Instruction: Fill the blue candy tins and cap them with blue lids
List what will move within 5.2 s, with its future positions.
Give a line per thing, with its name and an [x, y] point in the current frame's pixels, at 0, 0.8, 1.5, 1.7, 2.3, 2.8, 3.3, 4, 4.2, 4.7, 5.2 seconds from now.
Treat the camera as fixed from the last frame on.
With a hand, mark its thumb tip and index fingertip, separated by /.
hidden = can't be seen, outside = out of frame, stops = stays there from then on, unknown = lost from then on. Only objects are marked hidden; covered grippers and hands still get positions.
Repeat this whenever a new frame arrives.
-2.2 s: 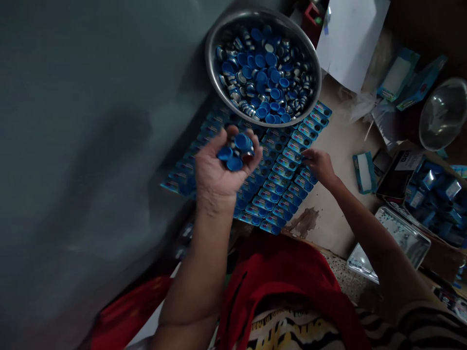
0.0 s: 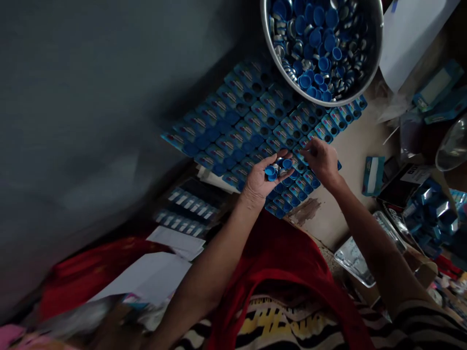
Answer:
handful of blue and silver lids: [277, 168] [275, 170] [276, 178] [276, 178] [267, 173] [267, 168] [286, 169] [266, 149] [265, 145] [267, 157] [272, 158]
left hand: [276, 155]/[283, 152] [273, 154]/[281, 152] [277, 165]/[283, 161] [277, 165]/[283, 161] [266, 155]/[275, 154] [265, 151]/[275, 150] [284, 154]/[291, 152] [261, 128]/[272, 129] [261, 126]/[272, 125] [265, 141]/[276, 137] [266, 142]/[273, 135]
right hand: [304, 152]/[303, 151] [310, 156]/[309, 154] [291, 171]/[292, 172] [290, 173]/[289, 171] [303, 167]/[301, 168] [302, 165]/[304, 159] [299, 163]/[296, 160] [308, 126]/[306, 125] [306, 119]/[308, 124] [276, 162]/[274, 153] [280, 163]/[281, 157]

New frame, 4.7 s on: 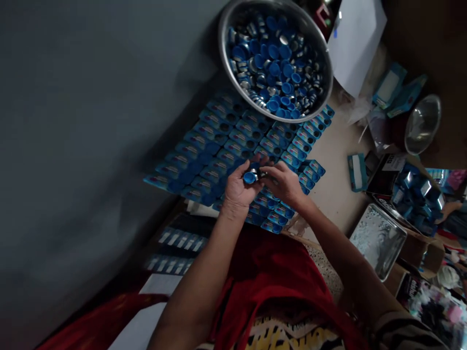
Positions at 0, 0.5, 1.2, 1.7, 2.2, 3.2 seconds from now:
handful of blue and silver lids: [253, 175] [259, 175] [240, 167] [243, 172] [258, 186] [239, 175]
left hand: [249, 161]/[258, 155] [250, 162]/[255, 154] [230, 152]/[237, 149] [235, 158]/[241, 153] [256, 173]/[261, 169] [227, 163]/[237, 160]
right hand: [263, 178]/[260, 170] [267, 178]/[267, 172] [282, 146]/[280, 143] [262, 160]/[257, 160] [264, 186]/[262, 184] [275, 153]/[273, 151]

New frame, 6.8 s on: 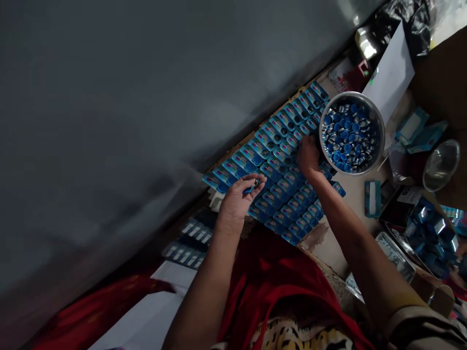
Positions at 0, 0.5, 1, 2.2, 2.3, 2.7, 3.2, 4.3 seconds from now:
handful of blue and silver lids: [251, 188] [266, 173] [268, 170] [284, 186] [284, 188] [286, 186] [267, 176] [266, 180]
left hand: [256, 180]/[256, 177] [269, 162]/[272, 161] [269, 160]/[273, 158] [289, 181]/[293, 170] [289, 181]/[294, 171] [288, 178]/[292, 169] [264, 159]/[277, 159] [263, 168]/[268, 166]
right hand: [306, 147]/[298, 142] [301, 140]/[298, 143] [298, 138]/[297, 138] [292, 183]/[289, 180] [292, 183]/[291, 183] [298, 173]/[292, 172] [297, 150]/[295, 146] [294, 163]/[291, 161]

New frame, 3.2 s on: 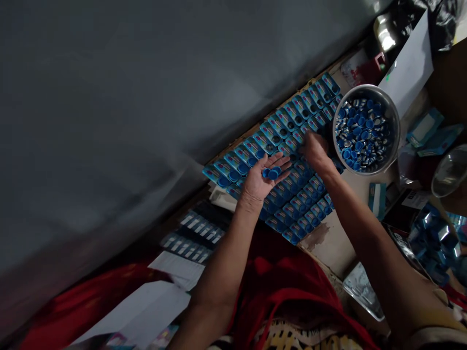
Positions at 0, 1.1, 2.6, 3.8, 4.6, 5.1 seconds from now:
handful of blue and silver lids: [271, 173] [269, 177] [278, 198] hidden hidden hidden
left hand: [268, 154]/[282, 155] [266, 164]/[272, 162] [281, 181]/[286, 184] [272, 170]/[269, 161] [268, 144]/[262, 143] [268, 143]/[269, 146]
right hand: [302, 147]/[300, 142] [299, 160]/[296, 158] [284, 190]/[279, 187] [274, 172]/[276, 174] [292, 120]/[287, 114] [284, 137]/[279, 137]

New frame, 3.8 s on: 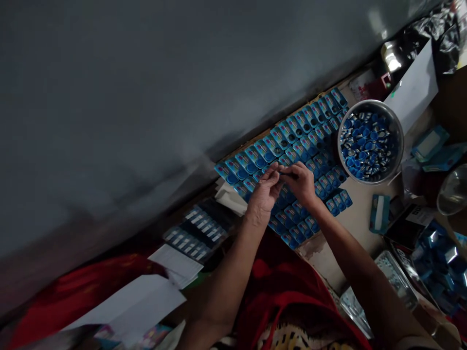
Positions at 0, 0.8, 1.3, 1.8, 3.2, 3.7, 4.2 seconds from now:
left hand: [277, 172]/[275, 164] [275, 148]/[271, 147] [276, 147]/[276, 150] [279, 161]/[274, 159] unknown
right hand: [279, 174]/[281, 176] [299, 128]/[295, 123] [291, 143]/[286, 142] [291, 126]/[287, 126] unknown

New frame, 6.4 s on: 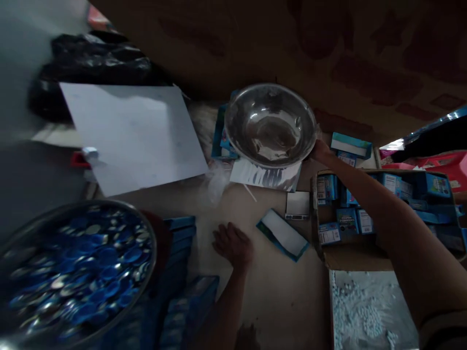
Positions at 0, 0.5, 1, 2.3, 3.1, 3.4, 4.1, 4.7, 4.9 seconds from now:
black scissors: hidden hidden hidden outside [108, 340] [127, 327] outside outside outside
left hand: [238, 228]/[230, 221] [242, 225]/[234, 216] [218, 279]/[225, 268] outside outside outside outside [56, 327]/[65, 318] [51, 328]/[68, 316]

